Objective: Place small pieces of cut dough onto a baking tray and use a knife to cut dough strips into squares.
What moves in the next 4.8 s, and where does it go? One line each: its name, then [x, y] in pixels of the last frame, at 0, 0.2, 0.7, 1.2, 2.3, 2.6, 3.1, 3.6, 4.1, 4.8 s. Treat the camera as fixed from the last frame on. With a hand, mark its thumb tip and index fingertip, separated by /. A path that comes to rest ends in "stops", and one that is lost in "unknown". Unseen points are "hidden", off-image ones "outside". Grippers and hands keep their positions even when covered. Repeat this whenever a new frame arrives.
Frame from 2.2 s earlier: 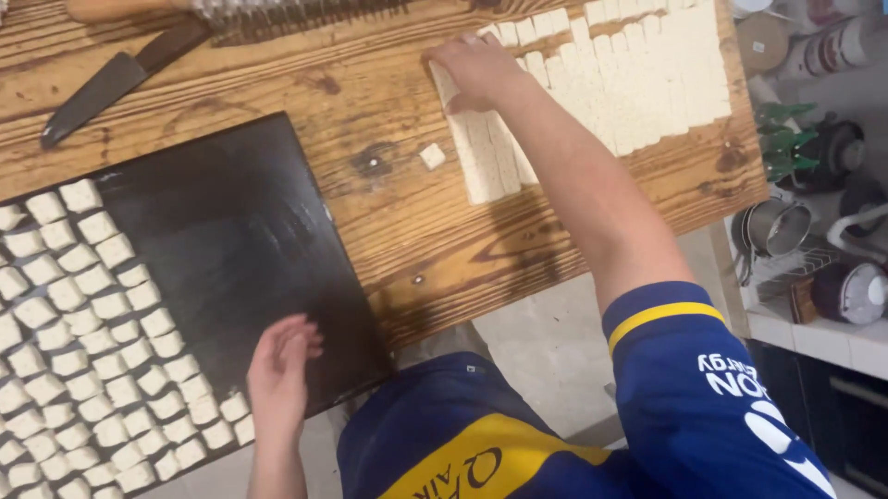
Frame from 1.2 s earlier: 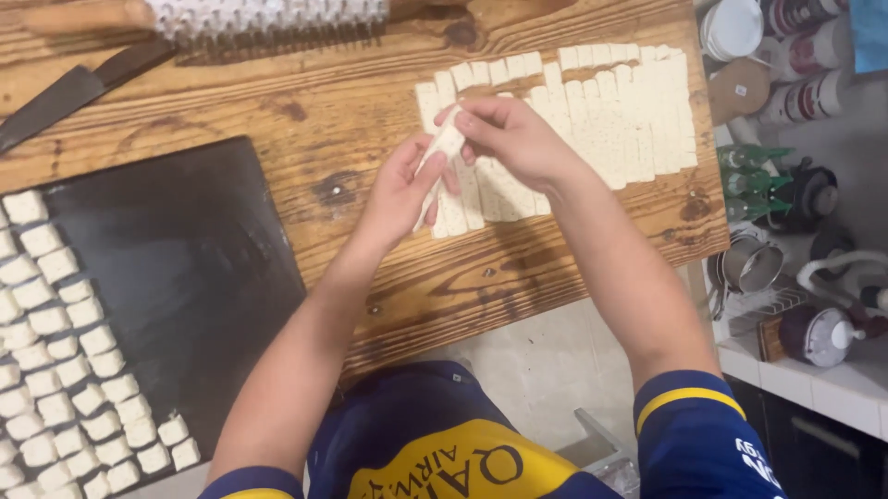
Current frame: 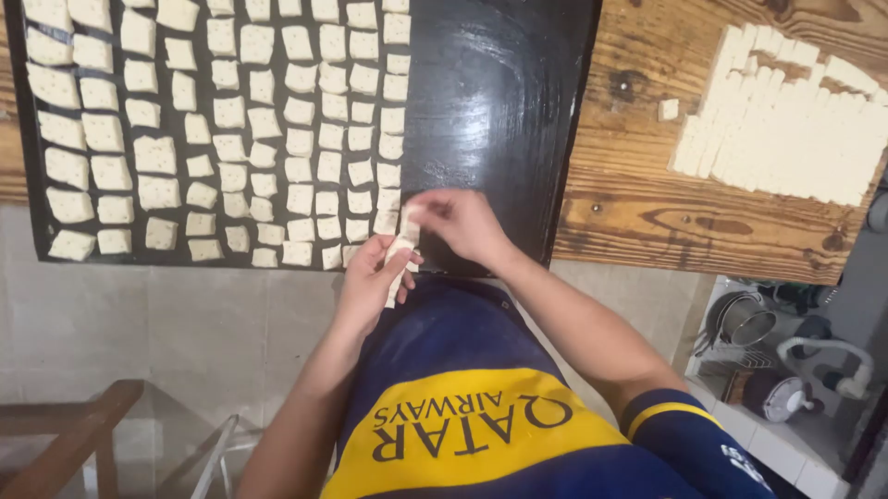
long dough strip: [398, 263] [400, 259] [402, 237] [406, 208] [413, 137] hidden hidden hidden hidden hidden
small dough square: hidden hidden hidden hidden hidden hidden hidden [700, 155] [729, 157] [427, 65]
small dough square: hidden hidden hidden hidden hidden hidden hidden hidden [706, 158] [414, 127]
left hand: [407, 253]/[409, 247] [405, 251]/[409, 232] [405, 236]/[401, 211] [401, 217]/[392, 204] [414, 148]/[402, 129] [405, 159]/[391, 141] [452, 135]/[461, 100] [664, 165]/[674, 138] [691, 160]/[702, 148] [416, 137]/[399, 131]
right hand: [411, 219]/[408, 204] [411, 196]/[414, 186] [414, 175]/[417, 166] [412, 158]/[413, 148] [409, 130]/[410, 110] [413, 98]/[424, 80] [672, 104]/[673, 90] [697, 162]/[712, 146] [726, 153]/[724, 139] [426, 63]/[435, 37]

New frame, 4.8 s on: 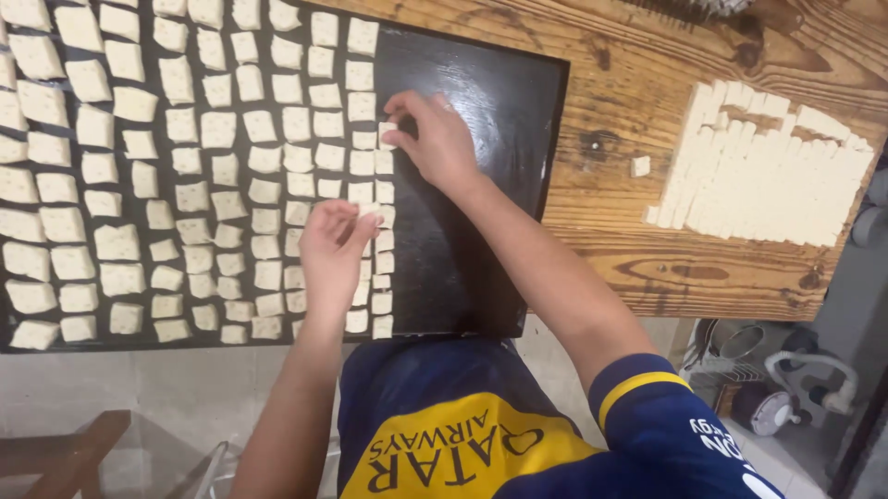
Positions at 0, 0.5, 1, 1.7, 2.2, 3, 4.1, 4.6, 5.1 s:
small dough square: [641, 166] [641, 166] [641, 166] [489, 174] [386, 85] [374, 81] stops
small dough square: [369, 213] [396, 105] [402, 102] [402, 102] [402, 102] [402, 102] hidden hidden hidden
small dough square: [652, 215] [652, 215] [652, 215] [652, 215] [651, 197] [409, 36] hidden hidden [488, 77]
long dough strip: [677, 177] [677, 177] [677, 177] [677, 177] [677, 177] [677, 177] [712, 150] [764, 176] [540, 273]
left hand: [374, 217]/[356, 212] [385, 188]/[389, 158] [375, 193]/[382, 176] [503, 174]/[505, 158] [401, 82]/[390, 68] [393, 71]/[365, 45] [704, 168]/[705, 141] [787, 185]/[784, 164] [561, 275]/[557, 250]
right hand: [384, 138]/[390, 114] [398, 103]/[393, 94] [617, 133]/[630, 100] [614, 172]/[627, 143] [644, 197]/[656, 183] [426, 30]/[449, 45] [735, 144]/[748, 133] [826, 152]/[808, 156] [593, 270]/[599, 250]

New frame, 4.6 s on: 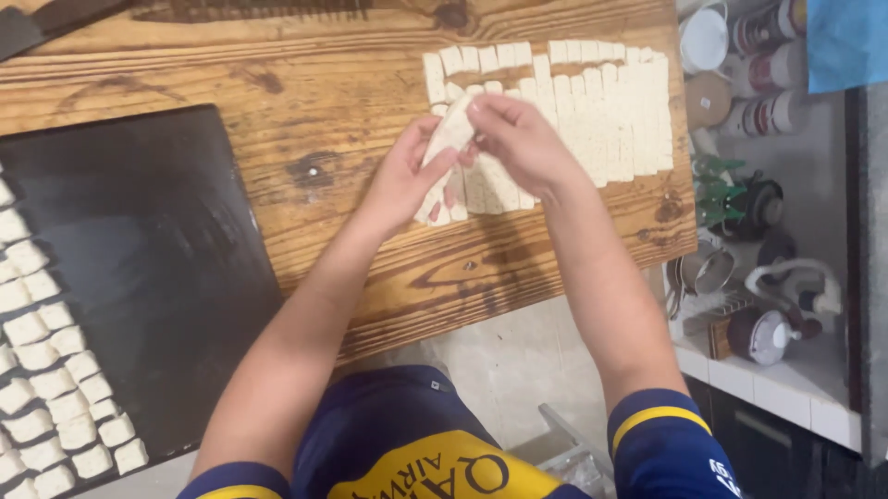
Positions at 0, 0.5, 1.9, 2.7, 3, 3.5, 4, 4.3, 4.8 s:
long dough strip: [444, 150] [201, 395] outside outside outside outside [3, 461] hidden hidden
left hand: [452, 155]/[451, 131] [249, 344]/[257, 311] outside/[140, 482] [111, 483]/[117, 450] [112, 474]/[113, 442] [73, 451]/[69, 421] [95, 412]/[77, 404] [70, 420]/[49, 400] [149, 382]/[150, 379]
right hand: [465, 105]/[455, 116] [263, 331]/[269, 304] [117, 451]/[100, 434] [78, 426]/[79, 413] [78, 406]/[85, 391] [56, 402]/[54, 375] [45, 377]/[51, 361] [45, 340]/[52, 328] [396, 195]/[390, 167]

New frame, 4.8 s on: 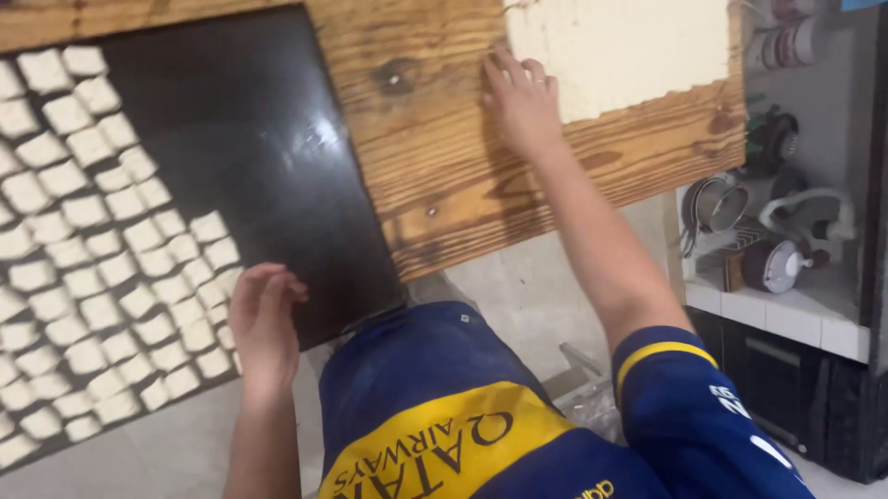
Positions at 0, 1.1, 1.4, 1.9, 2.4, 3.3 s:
small dough square: hidden [365, 141] [193, 195] stops
small dough square: hidden [344, 200] [214, 263] [181, 168] stops
small dough square: [511, 123] [511, 123] [511, 123] [511, 123] [511, 123] [535, 126]
left hand: [283, 272]/[284, 269] [347, 199]/[337, 184] [219, 268]/[195, 262] [186, 241]/[174, 209] [197, 240]/[190, 216] [541, 136]/[535, 117]
right hand: [483, 99]/[477, 71] [360, 150]/[354, 123] [188, 201]/[170, 171] [164, 165]/[165, 153] [354, 57]/[350, 41] [543, 96]/[544, 83]

